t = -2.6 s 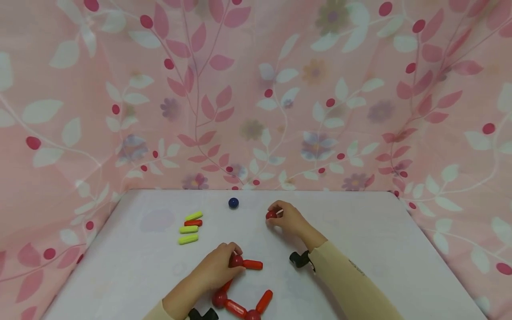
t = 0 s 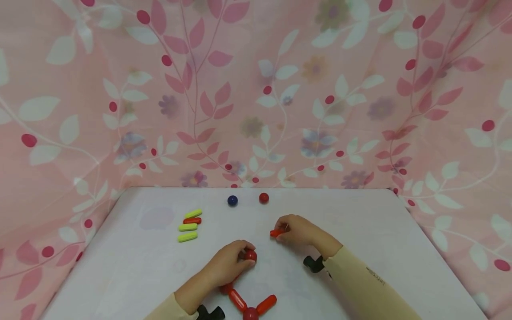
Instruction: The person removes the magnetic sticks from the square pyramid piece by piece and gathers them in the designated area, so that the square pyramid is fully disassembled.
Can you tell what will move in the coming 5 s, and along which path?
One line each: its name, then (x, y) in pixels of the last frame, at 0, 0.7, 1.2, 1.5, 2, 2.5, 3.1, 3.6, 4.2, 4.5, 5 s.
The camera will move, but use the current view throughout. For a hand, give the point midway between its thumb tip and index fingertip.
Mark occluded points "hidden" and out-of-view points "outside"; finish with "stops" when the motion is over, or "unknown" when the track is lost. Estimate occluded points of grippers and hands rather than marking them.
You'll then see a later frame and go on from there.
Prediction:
red magnetic stick: (278, 232) (285, 209) stops
red magnetic ball: (250, 257) (253, 258) (258, 257) (262, 258) (268, 256) (277, 253) (284, 200) (281, 197) stops
red magnetic stick: hidden (242, 268) (246, 262) (249, 260) (254, 259) (249, 260) (257, 264) (257, 264) (262, 261) (267, 260) (266, 258)
red magnetic ball: (226, 288) hidden hidden hidden hidden hidden hidden (240, 259) (245, 257) (250, 256) (253, 256)
red magnetic stick: (238, 300) (238, 300) (233, 292) (232, 286) (233, 283) (230, 283) (232, 285) (233, 282) (239, 278) (244, 277) (248, 277)
red magnetic ball: (250, 314) (249, 315) (237, 310) (232, 304) (230, 299) (225, 300) (228, 298) (227, 298) (233, 293) (240, 294) (243, 292)
red magnetic stick: (266, 304) (266, 306) (256, 308) (252, 306) (247, 306) (244, 306) (244, 308) (243, 308) (249, 305) (255, 305) (259, 304)
left hand: (253, 258) (242, 273) (246, 268) (249, 264) (252, 263) (249, 263) (256, 267) (248, 263) (251, 258) (255, 257) (258, 257)
right hand: (275, 238) (282, 213) (275, 215) (264, 237) (261, 264) (272, 256) (279, 199) (277, 196) (272, 217) (266, 249) (265, 262)

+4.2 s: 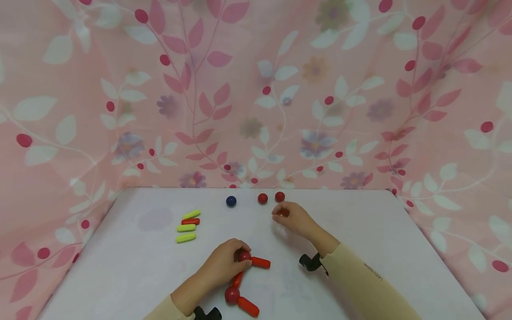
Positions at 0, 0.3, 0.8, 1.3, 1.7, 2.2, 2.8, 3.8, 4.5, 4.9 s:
red magnetic stick: (261, 262) (265, 261) (265, 260) (271, 260) (286, 230) (288, 218) stops
red magnetic ball: (244, 258) (249, 257) (252, 257) (250, 257) (254, 257) (260, 259) (261, 261) (268, 259) (289, 237) (301, 202)
red magnetic stick: (238, 279) (243, 279) (247, 278) (244, 278) (244, 278) (246, 278) (248, 276) (254, 264) stops
red magnetic stick: (248, 307) (254, 306) (258, 306) (254, 306) (250, 306) (247, 306) (245, 307) (235, 292) stops
left hand: (250, 260) (254, 258) (257, 258) (255, 259) (259, 259) (264, 262) (254, 267) stops
right hand: (271, 218) (264, 250) (264, 263) (270, 262) (284, 234) (285, 221) (282, 222) (261, 266) (282, 242) (296, 204)

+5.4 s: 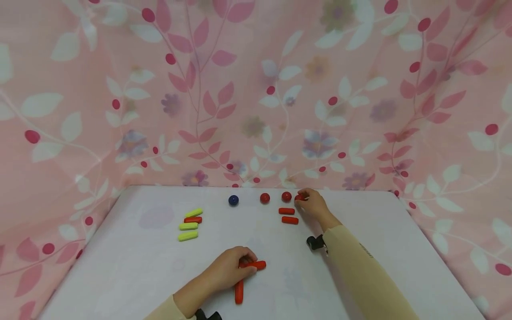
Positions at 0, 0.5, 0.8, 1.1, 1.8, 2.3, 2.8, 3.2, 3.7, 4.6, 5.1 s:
red magnetic stick: (257, 266) (257, 266) (262, 263) (263, 262) (289, 234) (292, 228) stops
red magnetic ball: hidden (239, 265) (245, 262) (251, 260) (244, 256) (252, 257) (254, 260) (258, 262) (267, 261) (297, 236) (311, 209)
red magnetic stick: (239, 292) (239, 291) (242, 286) (248, 284) (240, 279) (243, 279) (244, 276) (247, 271) (254, 267) (250, 263) (269, 250)
left hand: (255, 269) (248, 270) (251, 265) (257, 264) (249, 259) (257, 260) (250, 266) (251, 273) (258, 271) (254, 268) (272, 255)
right hand: (297, 198) (293, 205) (274, 241) (264, 262) (285, 239) (291, 232) (288, 233) (275, 248) (263, 264) (290, 241) (306, 208)

